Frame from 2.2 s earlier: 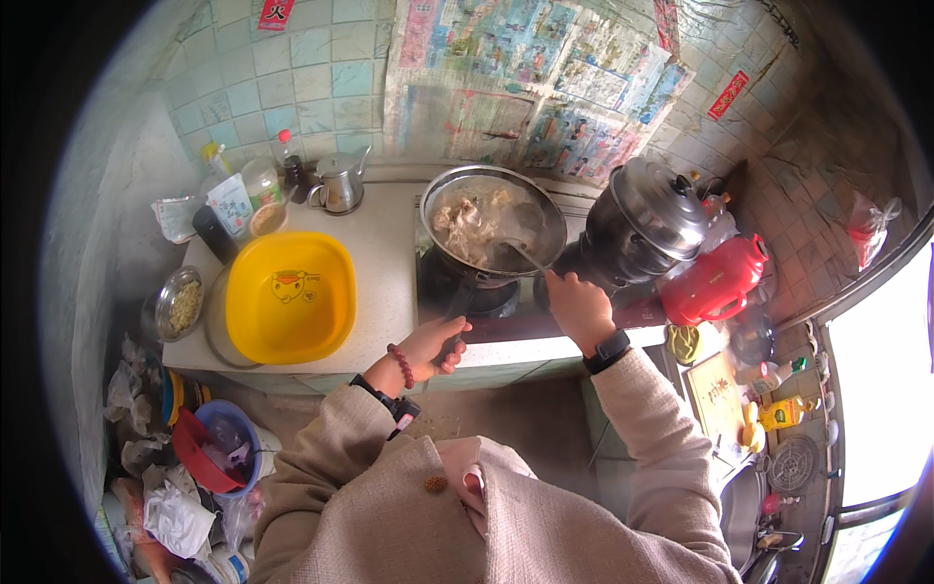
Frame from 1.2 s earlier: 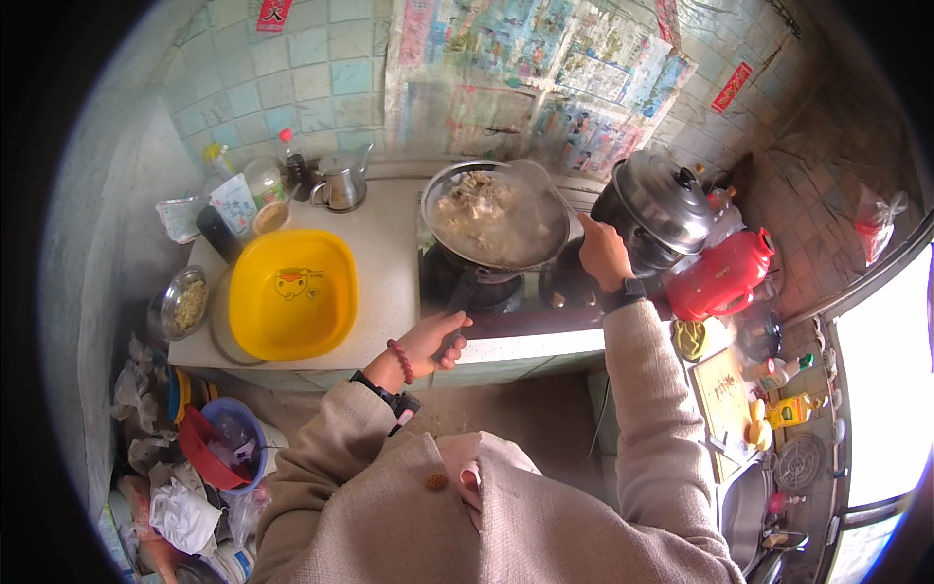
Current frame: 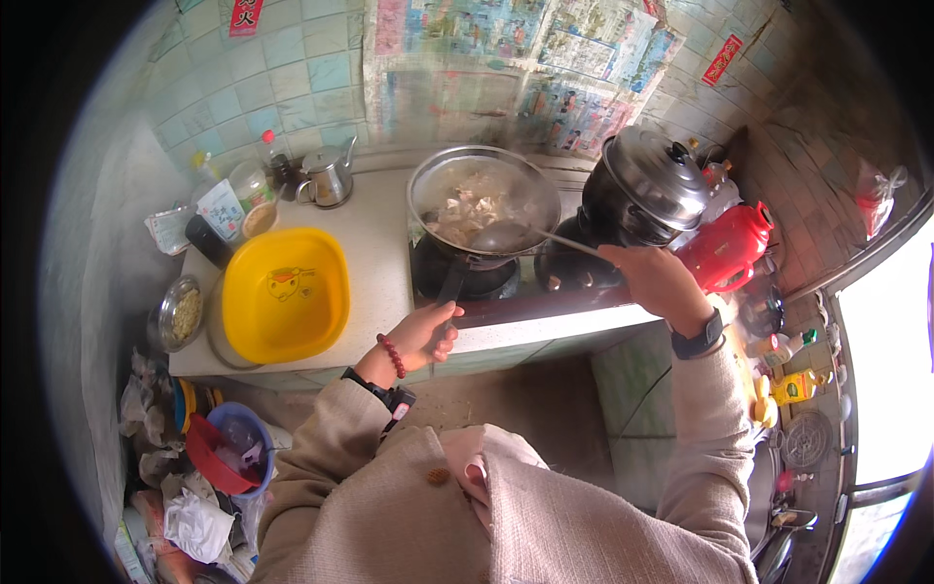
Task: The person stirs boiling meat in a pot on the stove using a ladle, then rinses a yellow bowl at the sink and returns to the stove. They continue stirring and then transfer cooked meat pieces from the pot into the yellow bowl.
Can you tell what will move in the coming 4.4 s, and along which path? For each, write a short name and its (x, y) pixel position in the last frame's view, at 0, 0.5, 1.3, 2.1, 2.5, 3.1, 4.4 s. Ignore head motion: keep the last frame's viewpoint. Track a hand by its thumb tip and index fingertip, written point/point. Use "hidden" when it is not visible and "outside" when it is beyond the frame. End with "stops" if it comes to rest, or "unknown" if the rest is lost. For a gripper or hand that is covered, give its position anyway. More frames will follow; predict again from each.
metal ladle: (531, 231) (501, 224) (538, 184) (509, 215) (505, 213) (531, 221) (498, 199)
right hand: (621, 282)/(606, 248) (539, 263)/(544, 257) (569, 218)/(563, 208) (551, 243)/(539, 245) (559, 266)/(554, 248) (619, 277)/(602, 252) (527, 239)/(532, 236)

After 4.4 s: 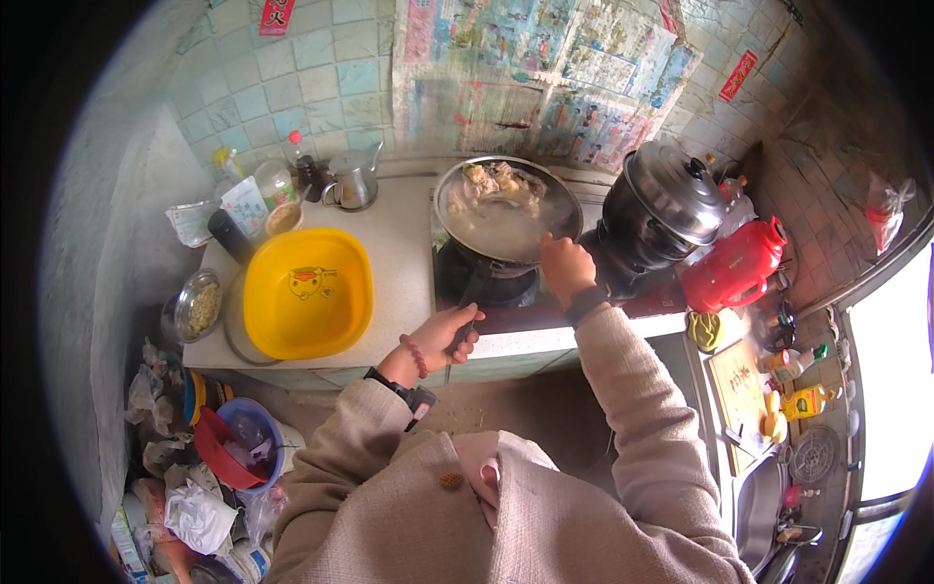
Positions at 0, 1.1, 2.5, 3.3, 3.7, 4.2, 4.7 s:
metal ladle: (522, 209) (528, 204) (521, 233) (550, 175) (552, 185) (543, 233) (538, 227)
right hand: (550, 248)/(555, 246) (553, 226)/(547, 220) (558, 271)/(562, 269) (595, 220)/(586, 206) (588, 225)/(583, 210) (586, 254)/(585, 257) (562, 256)/(559, 250)

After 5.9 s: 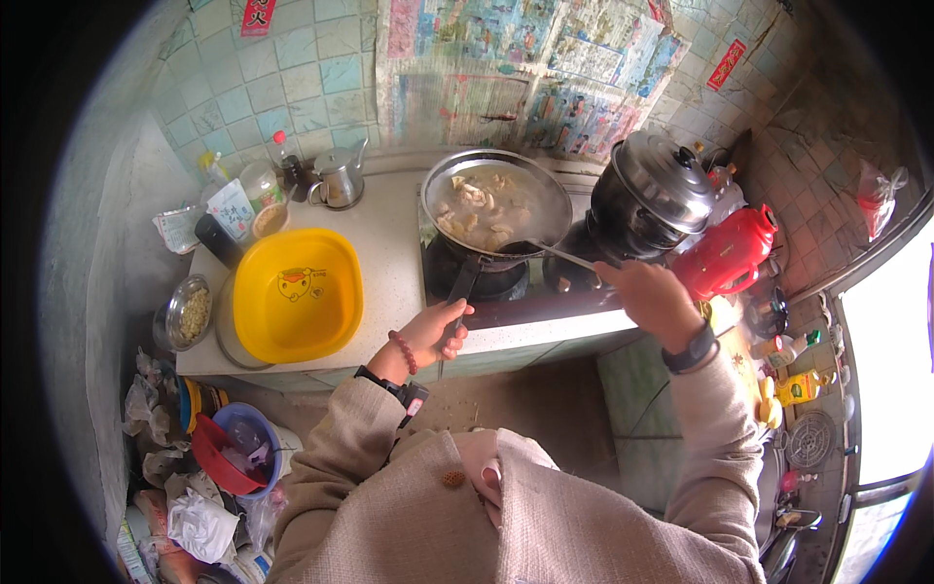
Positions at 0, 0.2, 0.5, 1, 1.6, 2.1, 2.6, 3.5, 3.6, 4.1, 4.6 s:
metal ladle: (543, 248) (523, 241) (511, 223) (527, 204) (518, 192) (534, 217) (512, 208) (555, 237) (548, 252) (510, 233) (503, 230)
right hand: (619, 282)/(606, 269) (577, 277)/(578, 273) (551, 259)/(555, 257) (556, 234)/(559, 237) (533, 216)/(535, 209) (584, 268)/(576, 245) (546, 250)/(547, 238) (627, 305)/(609, 275) (611, 303)/(598, 282) (553, 278)/(551, 267) (541, 276)/(541, 264)

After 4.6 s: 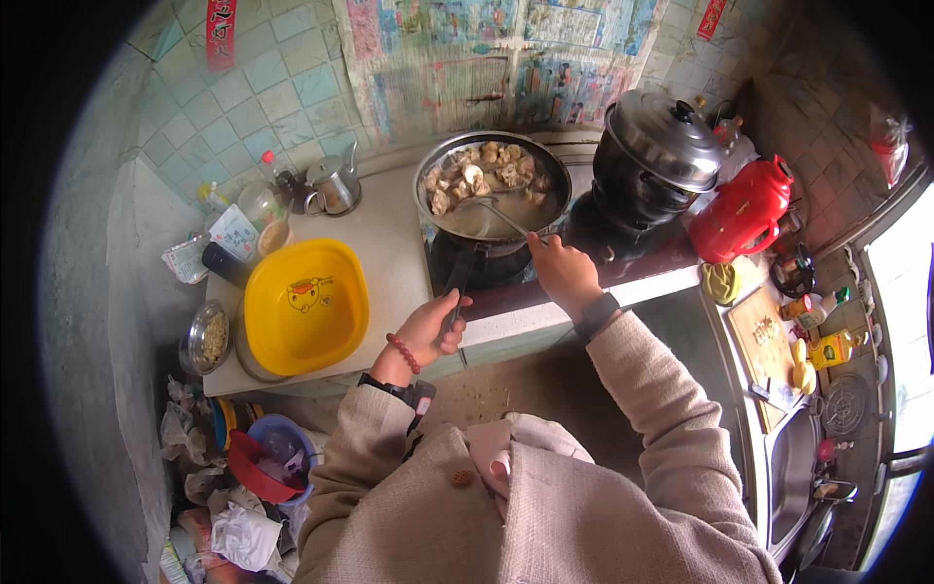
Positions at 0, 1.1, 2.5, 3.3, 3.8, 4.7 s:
right hand: (543, 256)/(542, 243) (549, 272)/(535, 248) stops

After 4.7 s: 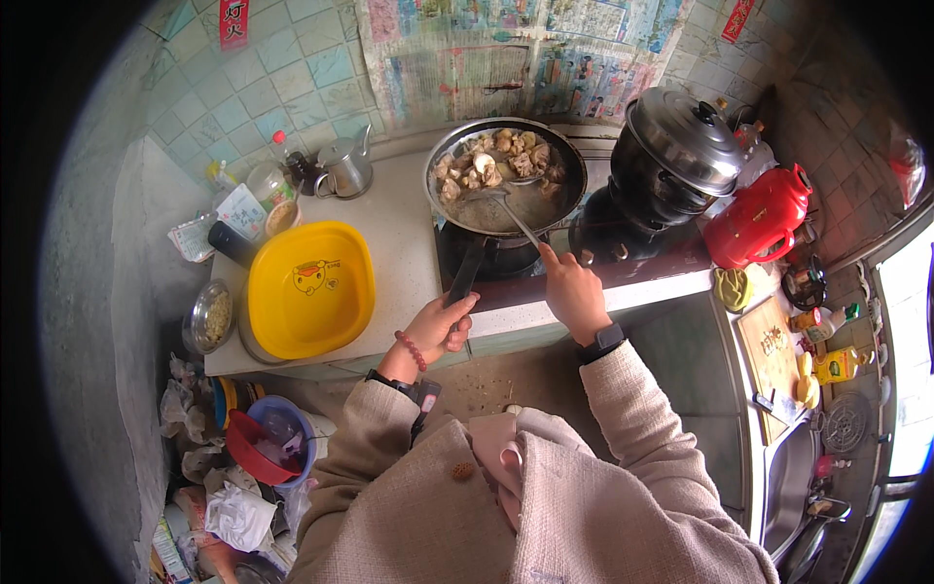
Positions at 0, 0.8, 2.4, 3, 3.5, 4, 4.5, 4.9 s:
metal ladle: (506, 209) (507, 209) (511, 210) (546, 197) (533, 197) (525, 190) (558, 146) (554, 150)
left hand: (472, 297)/(476, 300) (472, 298)/(477, 300) (487, 289)/(486, 299) stops
right hand: (558, 274)/(546, 244) (555, 273)/(546, 246) (562, 271)/(552, 243) (632, 251)/(607, 230) (592, 240)/(582, 233) (567, 227)/(565, 224) (617, 205)/(606, 180) (567, 194)/(575, 189)

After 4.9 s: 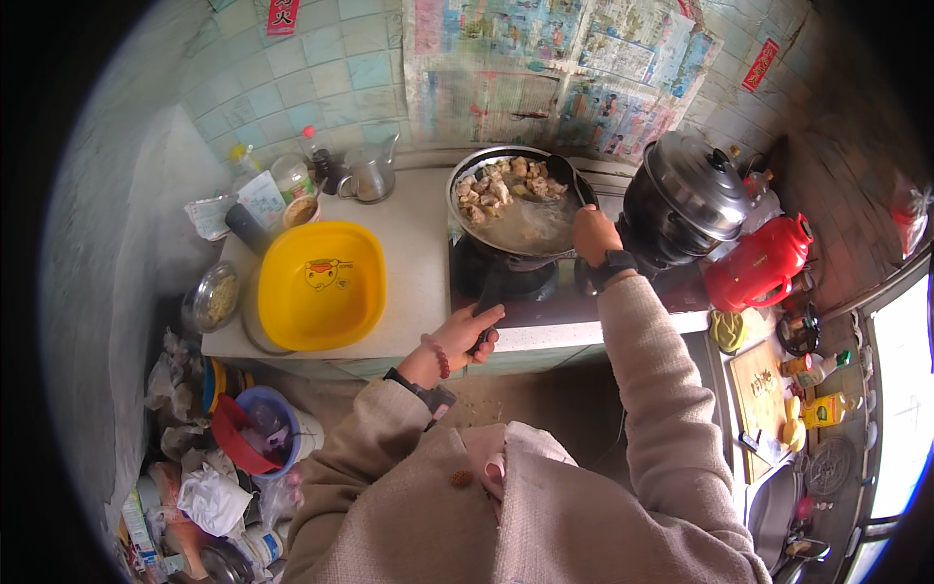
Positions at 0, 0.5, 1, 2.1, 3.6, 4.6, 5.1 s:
metal ladle: (574, 182) (524, 191) (544, 207) (536, 223) (564, 169) (520, 222) (523, 230)
right hand: (581, 226)/(589, 221) (564, 228)/(561, 220) (613, 255)/(590, 226) (579, 267)/(573, 249) (589, 215)/(590, 210) (561, 277)/(555, 262) (574, 297)/(562, 264)

